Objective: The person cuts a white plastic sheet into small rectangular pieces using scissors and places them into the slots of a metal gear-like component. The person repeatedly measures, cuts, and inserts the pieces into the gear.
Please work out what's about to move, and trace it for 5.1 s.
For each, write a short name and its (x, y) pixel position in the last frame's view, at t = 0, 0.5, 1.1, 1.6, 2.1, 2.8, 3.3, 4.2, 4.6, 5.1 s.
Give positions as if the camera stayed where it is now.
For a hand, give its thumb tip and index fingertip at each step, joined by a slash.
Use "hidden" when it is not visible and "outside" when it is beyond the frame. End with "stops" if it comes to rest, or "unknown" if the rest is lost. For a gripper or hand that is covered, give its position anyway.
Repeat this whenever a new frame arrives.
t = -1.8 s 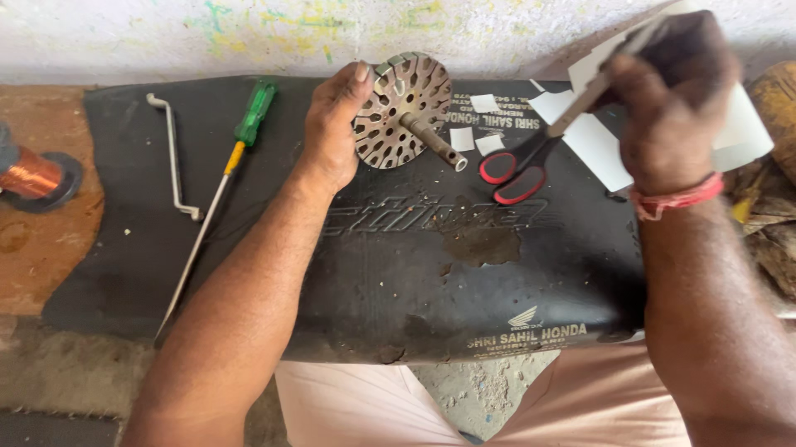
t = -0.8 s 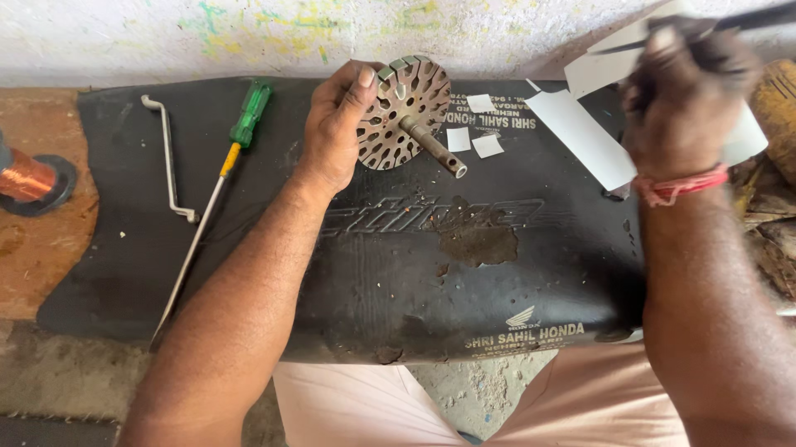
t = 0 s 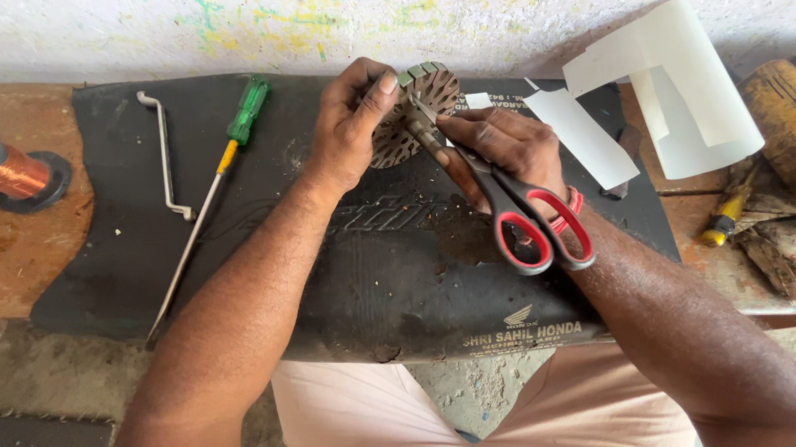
red and black scissors: (478, 169) (457, 179) (463, 177) (551, 86) (531, 131) (522, 125) stops
slotted metal gear-like disc with shaft: (408, 115) (405, 116) (409, 115) (413, 114) (379, 113) (362, 115) stops
small white plastic square: (456, 138) (456, 138) (456, 138) (456, 138) (456, 138) (450, 142) (450, 139) (486, 191) stops
left hand: (391, 82)/(396, 96) (384, 76)/(391, 95) (391, 88)/(389, 95) (414, 107)/(390, 98) (393, 119)/(385, 96) (409, 101)/(377, 84) (475, 194)/(465, 178) (471, 196)/(472, 154) (476, 201)/(474, 161) (478, 187)/(490, 136)
right hand: (437, 154)/(442, 122) (432, 161)/(418, 133) (440, 154)/(437, 132) (536, 116)/(561, 72) (514, 123)/(534, 99) (458, 156)/(440, 127) (452, 147)/(446, 114) (483, 184)/(484, 176) (490, 184)/(490, 176) (494, 190)/(488, 178)

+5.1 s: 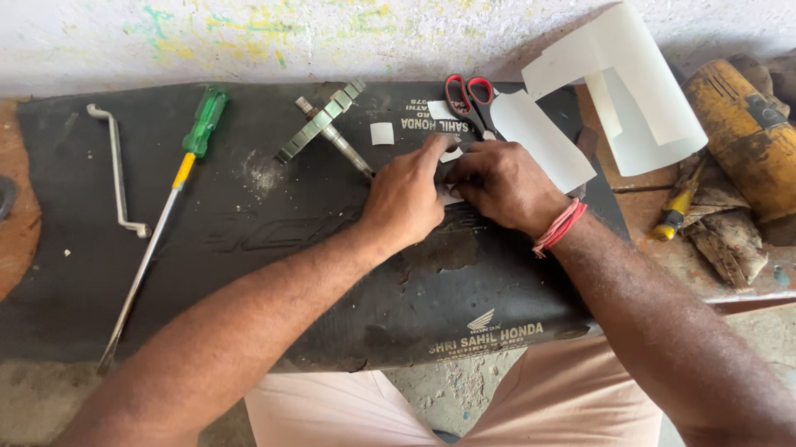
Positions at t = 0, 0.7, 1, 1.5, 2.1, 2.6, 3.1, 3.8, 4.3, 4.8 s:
red and black scissors: (485, 129) (485, 129) (485, 129) (485, 129) (485, 129) (492, 136) (679, 174) (538, 210) (528, 199) (531, 201)
left hand: (442, 190)/(451, 140) (438, 190)/(439, 156) (436, 191)/(440, 159) (438, 193)/(449, 152) (437, 199)/(444, 181) (443, 207)/(446, 180) (450, 192)/(448, 172) (434, 189)/(446, 146) (442, 210)/(450, 146) (448, 210)/(452, 151)
right hand: (458, 193)/(452, 181) (460, 194)/(460, 184) (462, 194)/(461, 184) (463, 194)/(463, 187) (488, 206)/(466, 189) (511, 177)/(519, 156) (680, 106)/(690, 89) (463, 191)/(478, 177) (458, 183)/(466, 169) (461, 182)/(466, 172)

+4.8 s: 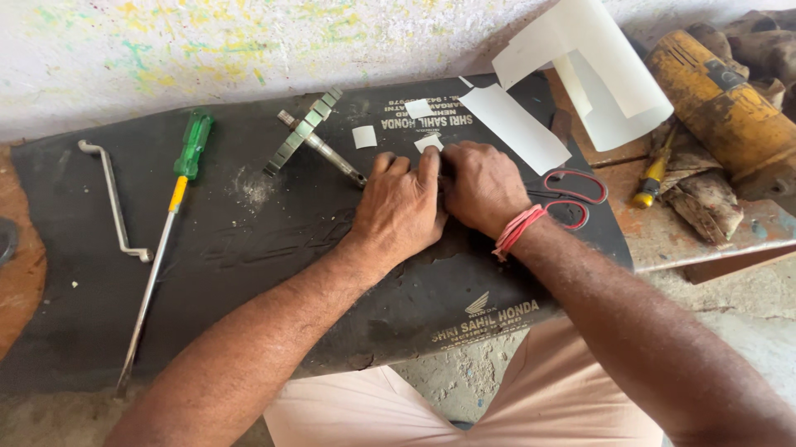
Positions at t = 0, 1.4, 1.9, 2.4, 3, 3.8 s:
left hand: (433, 206)/(430, 148) (447, 220)/(402, 140) (409, 193)/(431, 122) (409, 194)/(431, 122) (406, 194)/(427, 127) (415, 189)/(417, 161)
right hand: (444, 177)/(448, 168) (463, 173)/(459, 161) (459, 190)/(440, 175) (458, 195)/(438, 175) (463, 205)/(447, 195) (463, 208)/(461, 196)

